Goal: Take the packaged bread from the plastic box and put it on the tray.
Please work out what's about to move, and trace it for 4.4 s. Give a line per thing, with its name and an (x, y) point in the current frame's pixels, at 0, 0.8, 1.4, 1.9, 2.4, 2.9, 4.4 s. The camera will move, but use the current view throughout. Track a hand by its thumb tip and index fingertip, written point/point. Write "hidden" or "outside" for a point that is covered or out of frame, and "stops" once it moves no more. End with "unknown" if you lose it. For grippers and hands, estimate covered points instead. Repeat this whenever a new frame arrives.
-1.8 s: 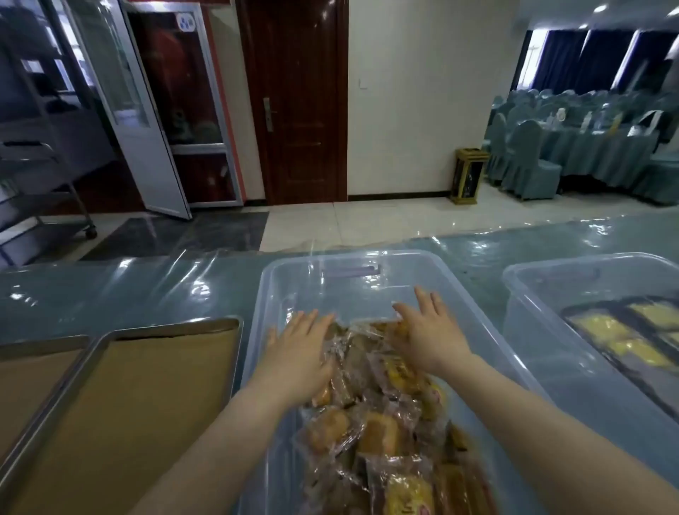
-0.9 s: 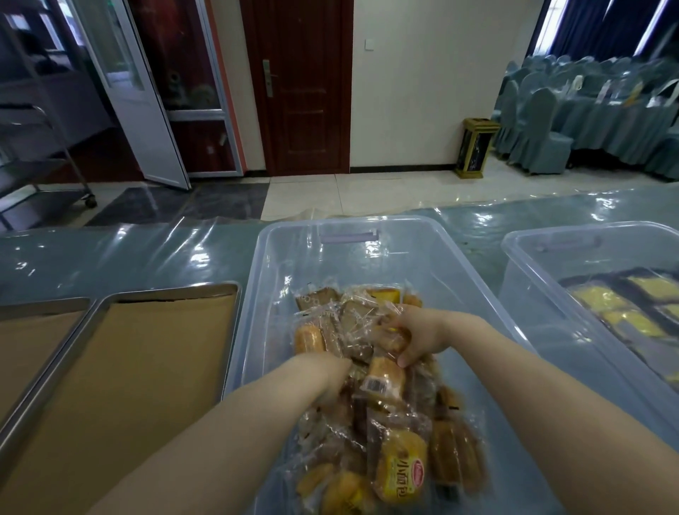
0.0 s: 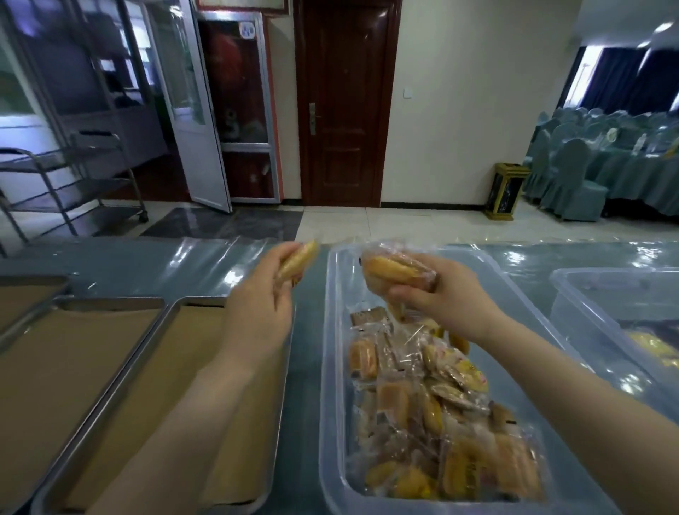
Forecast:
small wrapped yellow bun: (298, 260) outside outside outside outside outside outside
small bunch of wrapped buns: (398, 273) outside outside outside outside stops
left hand: (289, 281)/(301, 240) outside outside outside outside outside (356, 383)/(364, 329)
right hand: (389, 289)/(386, 268) outside outside outside outside outside (430, 368)/(420, 343)

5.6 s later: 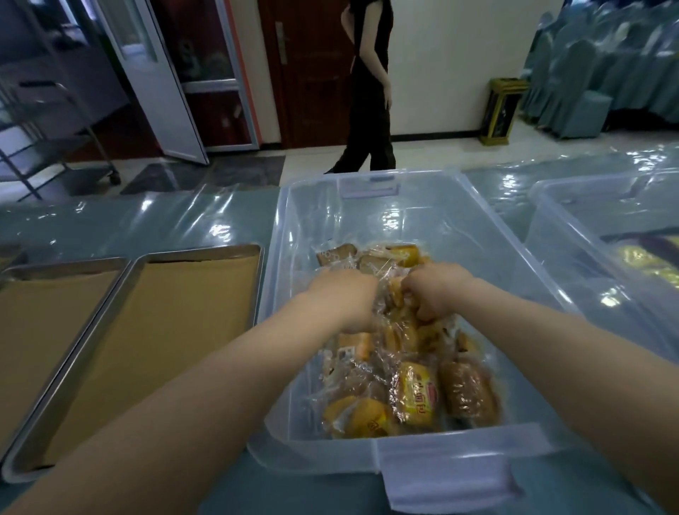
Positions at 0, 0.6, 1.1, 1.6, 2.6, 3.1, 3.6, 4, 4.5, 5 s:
wrapped golden bread roll: hidden hidden (321, 207) outside outside outside outside outside outside hidden
bunch of wrapped golden buns: (399, 292) (403, 285) (393, 225) (78, 258) outside outside outside outside outside hidden
left hand: (376, 320)/(373, 288) (355, 307)/(363, 276) (323, 206)/(309, 144) outside outside outside outside outside outside outside
right hand: (418, 310)/(413, 297) (426, 294)/(420, 282) (392, 229)/(393, 211) outside outside outside outside outside outside outside

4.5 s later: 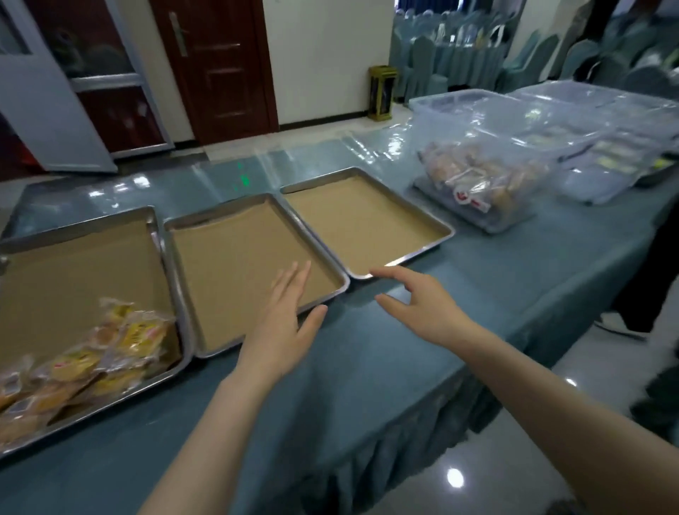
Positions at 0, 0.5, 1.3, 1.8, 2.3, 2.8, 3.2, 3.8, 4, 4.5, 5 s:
bunch of wrapped bread rolls: hidden hidden hidden (510, 158) (504, 161) (526, 143) (529, 133) (518, 146) (514, 151) (513, 147) (519, 116)
wrapped bread with yellow label: hidden hidden hidden hidden hidden (494, 159) (499, 156) (484, 166) (481, 168) (473, 165) (482, 74)
left hand: (322, 302)/(307, 256) (453, 187)/(452, 156) (540, 134)/(526, 110) (525, 138)/(519, 118) (522, 137)/(515, 122) (526, 140)/(517, 126) (529, 126)/(519, 119) (481, 169)/(455, 156) (477, 171)/(448, 154) (457, 164)/(464, 163) (471, 79)/(468, 73)
right hand: (376, 295)/(368, 270) (489, 206)/(478, 192) (536, 136)/(522, 124) (530, 189)/(490, 164) (498, 171)/(481, 170) (506, 133)/(503, 137) (507, 123)/(503, 127) (495, 143)/(496, 143) (494, 156)/(489, 150) (494, 149)/(493, 149) (498, 115)/(494, 111)

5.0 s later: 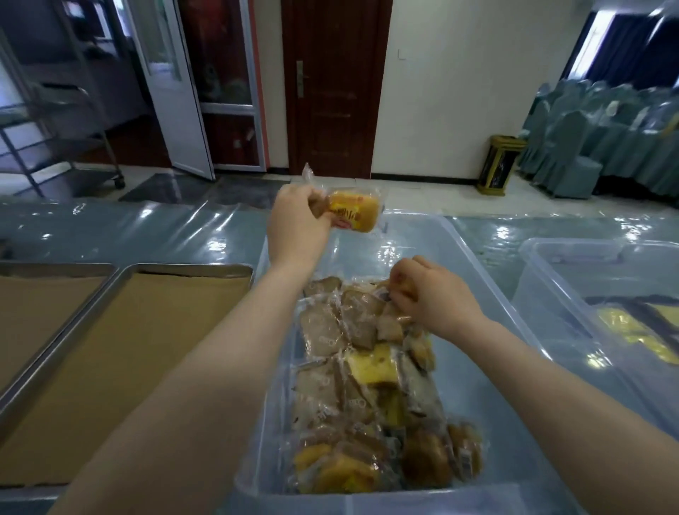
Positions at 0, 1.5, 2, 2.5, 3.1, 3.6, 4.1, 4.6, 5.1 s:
bunch of wrapped bread rolls: (405, 316) outside outside outside outside outside outside outside hidden
wrapped bread with yellow label: (351, 209) outside outside outside outside outside outside outside hidden
right hand: (392, 290)/(390, 278) outside outside outside outside outside outside outside (195, 328)/(174, 311)

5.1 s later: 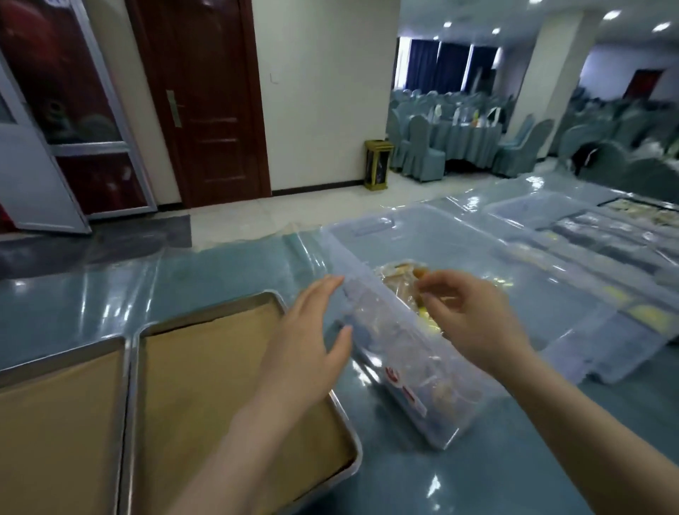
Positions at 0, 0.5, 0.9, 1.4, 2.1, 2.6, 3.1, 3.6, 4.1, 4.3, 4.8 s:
wrapped buns with yellow labels: hidden (474, 379) (474, 379) (463, 387) (457, 280) (440, 305) (439, 308) (441, 290) (411, 272) (254, 409) hidden
bunch of wrapped brown buns: hidden (514, 347) (514, 347) (514, 347) (514, 347) (514, 347) (489, 342) (459, 277) (451, 242) (364, 321) outside
left hand: (350, 323)/(346, 269) (438, 290)/(422, 253) (428, 300)/(417, 273) (424, 303)/(414, 274) (463, 290)/(439, 262) (421, 303)/(417, 280) (422, 305)/(416, 277) (429, 293)/(419, 267) (410, 287)/(379, 244) (277, 406)/(217, 360) unknown
right hand: (421, 295)/(410, 287) (459, 283)/(451, 279) (461, 365)/(418, 339) (470, 386)/(441, 373) (452, 288)/(453, 265) (480, 353)/(449, 329) (489, 340)/(458, 340) (456, 272)/(426, 268) (450, 250)/(427, 214) (353, 312)/(331, 268) outside

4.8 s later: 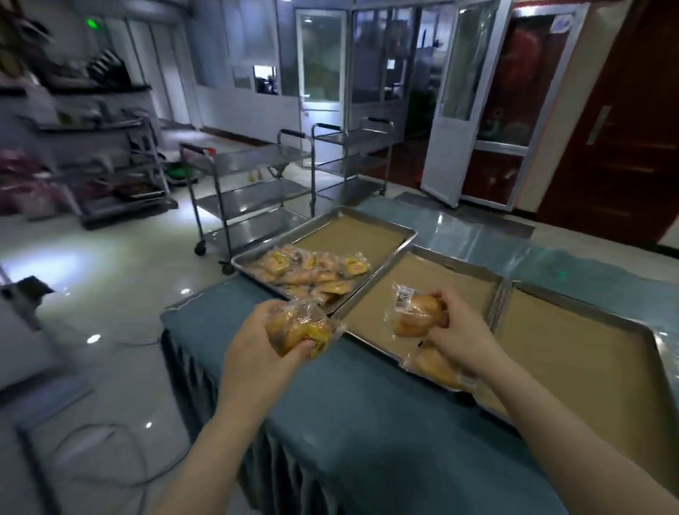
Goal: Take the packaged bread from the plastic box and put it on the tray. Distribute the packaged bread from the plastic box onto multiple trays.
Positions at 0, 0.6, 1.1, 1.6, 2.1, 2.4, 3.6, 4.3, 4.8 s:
wrapped buns with yellow labels: (301, 329) (169, 271) (232, 242) (290, 251) hidden hidden hidden hidden hidden
bunch of wrapped brown buns: (426, 332) (320, 265) (306, 262) (309, 273) (309, 273) hidden hidden hidden hidden
left hand: (316, 346)/(294, 307) (180, 284)/(165, 257) (239, 254)/(233, 235) (294, 257)/(293, 243) (301, 241)/(313, 221) (330, 239)/(342, 211) (646, 203)/(668, 160) outside outside
right hand: (432, 333)/(421, 298) (325, 266)/(336, 246) (296, 273)/(314, 249) (311, 272)/(324, 259) (317, 248)/(338, 237) (346, 242)/(368, 225) outside outside outside

